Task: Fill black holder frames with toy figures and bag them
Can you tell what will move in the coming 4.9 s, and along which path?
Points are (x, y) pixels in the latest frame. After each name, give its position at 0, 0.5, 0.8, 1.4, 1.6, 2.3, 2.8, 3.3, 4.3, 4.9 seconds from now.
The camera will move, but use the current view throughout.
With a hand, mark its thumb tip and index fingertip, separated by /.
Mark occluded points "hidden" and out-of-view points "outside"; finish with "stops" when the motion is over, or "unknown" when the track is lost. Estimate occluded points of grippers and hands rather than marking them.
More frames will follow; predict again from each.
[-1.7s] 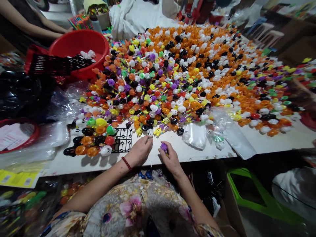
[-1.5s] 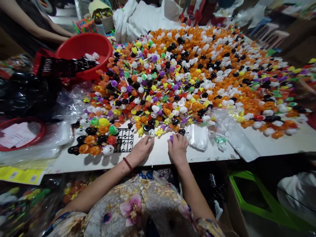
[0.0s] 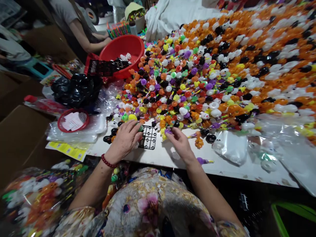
black grid holder with toy figures: (136, 136) (137, 135) (136, 134) (134, 133) (133, 134) (129, 136) (129, 136) (129, 136) (130, 138) (126, 143)
purple toy figure: (201, 161) (201, 161) (201, 161) (201, 161) (201, 161) (201, 161) (213, 173) hidden hidden hidden
yellow-headed purple toy figure: (166, 132) (142, 121) (138, 120) (141, 124) (142, 125) (145, 131) stops
black-headed orange toy figure: (199, 141) (199, 141) (199, 141) (199, 141) hidden hidden hidden (211, 136) (158, 140) (154, 137)
left hand: (140, 133)/(143, 125) (139, 134)/(144, 126) (138, 132)/(143, 123) (140, 132)/(143, 120) (141, 132)/(144, 120) (174, 166)/(181, 158) (208, 183)/(210, 167) (204, 158)/(206, 151) (147, 159)/(147, 148) (132, 166)/(138, 157)
right hand: (166, 132)/(167, 128) (141, 125)/(138, 121) (140, 125)/(134, 122) (175, 133)/(166, 125) (197, 138)/(193, 133) (193, 133)/(193, 134) (193, 130)/(194, 129) (209, 131)/(212, 133) (151, 145)/(152, 144) (151, 147)/(153, 146)

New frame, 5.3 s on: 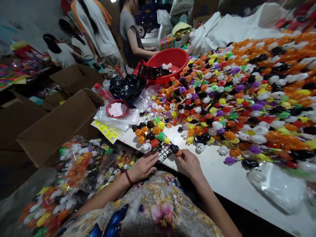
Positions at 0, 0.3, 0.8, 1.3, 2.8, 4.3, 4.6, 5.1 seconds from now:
black grid holder with toy figures: (154, 142) (153, 140) (155, 139) (156, 138) (154, 138) (159, 133) stops
black-headed orange toy figure: (175, 149) (184, 143) (177, 128) (173, 127) hidden (177, 124) stops
black-headed toy figure: hidden hidden hidden hidden hidden hidden (199, 144) (178, 143)
left hand: (153, 168)/(160, 158) (146, 158)/(153, 152) (159, 134)/(165, 128) (162, 138)/(168, 135) (163, 136)/(168, 133) (175, 156)/(179, 146) (169, 158)/(173, 150) (168, 156)/(170, 149)
right hand: (178, 155)/(177, 156) (179, 150)/(180, 153) (173, 134)/(172, 136) (163, 135)/(163, 133) unknown

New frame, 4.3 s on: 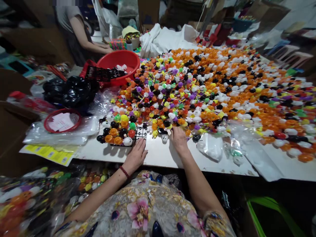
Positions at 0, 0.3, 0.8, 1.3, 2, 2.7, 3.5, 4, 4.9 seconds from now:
black-headed toy figure: hidden (156, 133) (138, 137) (132, 143) (131, 147) stops
white ghost toy figure: (165, 138) (165, 138) (165, 138) (165, 138) (165, 138) (142, 136) (135, 141) stops
left hand: (145, 151)/(147, 141) (140, 155)/(142, 147) (139, 154)/(139, 147) (138, 154)/(140, 147) (132, 154)/(133, 149) (133, 151)/(134, 151) (135, 151)/(134, 149) stops
right hand: (171, 131)/(168, 131) (155, 138)/(154, 141) (138, 144)/(138, 143) (137, 146)/(133, 146) (172, 138)/(170, 134) (137, 143)/(136, 142) (153, 143)/(150, 138) (202, 132)/(197, 129) (183, 125)/(182, 121)

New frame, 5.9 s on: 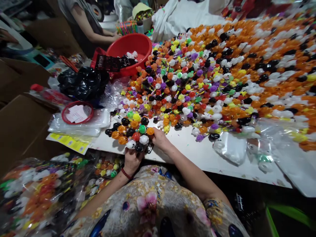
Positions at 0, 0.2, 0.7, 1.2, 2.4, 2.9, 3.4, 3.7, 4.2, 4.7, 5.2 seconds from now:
white-headed purple toy figure: hidden hidden (188, 112) (188, 111) (152, 125) (152, 125) (166, 129) (157, 132) (155, 132) (164, 120) (157, 122)
left hand: (141, 151)/(143, 147) (141, 152)/(143, 148) (142, 151)/(143, 148) (142, 150)/(143, 149) (142, 151)/(142, 148) (142, 151)/(143, 149) (142, 151)/(143, 148) (141, 151)/(142, 149) (142, 148)/(148, 137) (151, 139)/(156, 130) (150, 138)/(155, 132)
right hand: (149, 135)/(148, 134) (150, 137)/(146, 135) (174, 126)/(173, 121) (183, 120)/(182, 120) (152, 131)/(149, 129) (153, 132)/(150, 131) (170, 130)/(165, 129) (160, 132)/(156, 124) (152, 136)/(148, 131) (154, 128)/(156, 125) (151, 129)/(150, 127)

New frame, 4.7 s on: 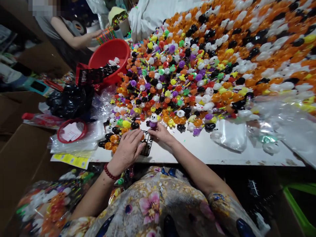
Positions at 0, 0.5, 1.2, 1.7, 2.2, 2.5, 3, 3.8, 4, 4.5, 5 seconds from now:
white-headed purple toy figure: (154, 120) (148, 124) (143, 127) (143, 128) (142, 127) stops
orange pumpkin toy figure: hidden hidden hidden hidden hidden hidden (219, 113) (157, 133) (158, 139) (151, 142) (148, 146)
left hand: (143, 143)/(147, 133) (142, 143)/(146, 135) (140, 143)/(145, 133) (140, 143)/(145, 133) (145, 139)/(148, 130) (144, 138)/(144, 128) (166, 169)/(172, 159) (148, 163)/(151, 152) (150, 158)/(152, 148) (148, 157)/(151, 151) (147, 159)/(151, 151)
right hand: (147, 131)/(149, 126) (145, 132)/(144, 130) (145, 133)/(143, 132) (145, 133)/(142, 132) unknown

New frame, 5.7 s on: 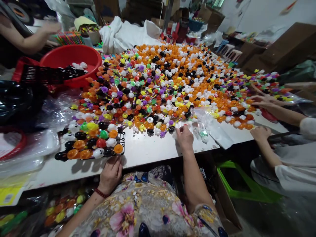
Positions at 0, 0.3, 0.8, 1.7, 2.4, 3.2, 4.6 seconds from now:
white-headed red toy figure: (180, 126) (181, 126) (157, 129) (118, 139) (121, 141) stops
black-headed yellow toy figure: hidden hidden hidden hidden hidden (185, 116) (140, 132)
right hand: (176, 127)/(179, 128) (179, 125)/(180, 127) (158, 136)/(158, 134) (124, 146)/(120, 147) (172, 134)/(168, 132) (177, 122)/(175, 119) (147, 136)/(143, 135)

